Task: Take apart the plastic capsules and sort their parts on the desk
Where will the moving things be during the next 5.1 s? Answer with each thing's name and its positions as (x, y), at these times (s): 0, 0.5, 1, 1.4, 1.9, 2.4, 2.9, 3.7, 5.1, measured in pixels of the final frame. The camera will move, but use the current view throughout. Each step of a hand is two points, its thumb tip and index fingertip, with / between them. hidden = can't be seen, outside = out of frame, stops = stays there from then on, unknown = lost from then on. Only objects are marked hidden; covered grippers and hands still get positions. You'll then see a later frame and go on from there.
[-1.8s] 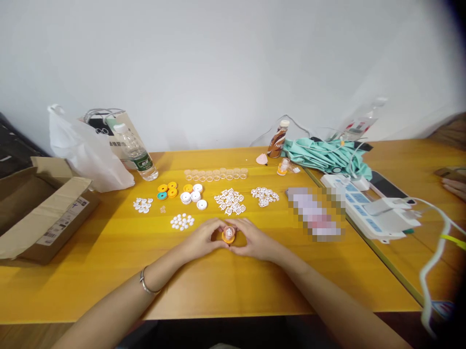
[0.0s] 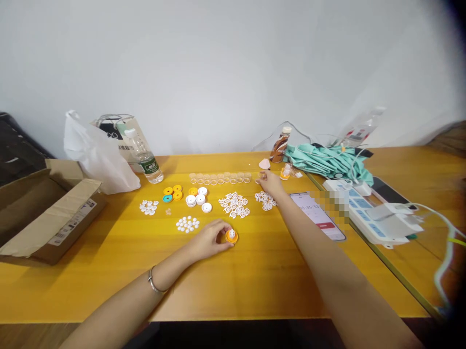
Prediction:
small white toy piece: (232, 234) (230, 232) (232, 231) (232, 235) (219, 222) (226, 228) (230, 231) (227, 228) (217, 217)
small white printed insert: hidden hidden hidden hidden (223, 222) (228, 228) (231, 233) (235, 228) (246, 204)
left hand: (232, 244)/(233, 233) (232, 243)/(233, 230) (229, 242)/(233, 232) (232, 236)/(235, 233) (224, 225)/(219, 222) (227, 236)/(230, 222) (227, 237)/(235, 226) (228, 234)/(230, 224) (219, 223)/(220, 212)
right hand: (258, 179)/(260, 172) (256, 184)/(257, 176) (233, 240)/(231, 234) (233, 242)/(232, 239) (233, 249)/(229, 232) (230, 230)/(226, 227) (233, 230)/(228, 229) (236, 224)/(234, 224) (246, 204)/(245, 204)

